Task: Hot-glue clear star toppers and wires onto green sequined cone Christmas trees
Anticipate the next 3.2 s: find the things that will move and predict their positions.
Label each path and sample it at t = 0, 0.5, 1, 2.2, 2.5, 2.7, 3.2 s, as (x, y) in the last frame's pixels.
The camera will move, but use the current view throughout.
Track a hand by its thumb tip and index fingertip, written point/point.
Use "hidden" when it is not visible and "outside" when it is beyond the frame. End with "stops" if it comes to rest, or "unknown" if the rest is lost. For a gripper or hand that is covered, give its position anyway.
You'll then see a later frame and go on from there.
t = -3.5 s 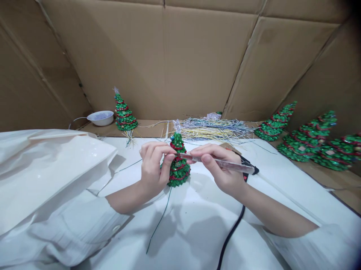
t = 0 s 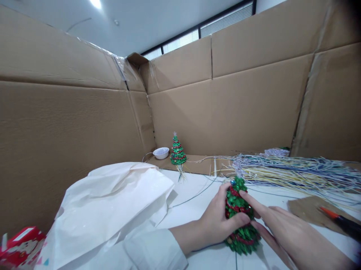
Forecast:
green sequined Christmas tree with clear star: (240, 215) (241, 217) (241, 209) (242, 208) (243, 208) (245, 205) (250, 205)
long metal tweezers: (274, 240) (276, 245) (276, 240) (287, 252) (331, 258) (324, 257) (328, 254)
left hand: (252, 221)/(238, 187) (250, 219)/(236, 185) (244, 211)/(233, 184) (245, 213)/(233, 186) (247, 214)/(234, 185) (243, 203)/(235, 180) (247, 190)/(244, 181)
right hand: (262, 222)/(242, 197) (254, 220)/(238, 192) (252, 221)/(239, 193) (255, 223)/(244, 201) (281, 222)/(273, 218) (278, 223)/(269, 219) (279, 217)/(273, 217)

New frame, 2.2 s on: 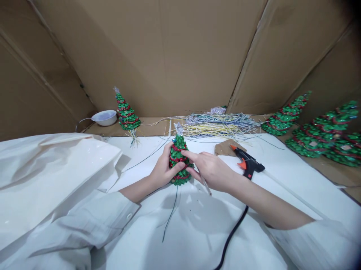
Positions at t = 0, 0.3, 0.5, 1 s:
long metal tweezers: (202, 179) (221, 178) (218, 178) (221, 175)
left hand: (183, 162)/(178, 143) (184, 163)/(178, 142) (181, 156)/(178, 138) (185, 146)/(185, 138)
right hand: (187, 168)/(182, 154) (201, 165)/(197, 163) (199, 165)/(195, 164) (201, 161)/(199, 161)

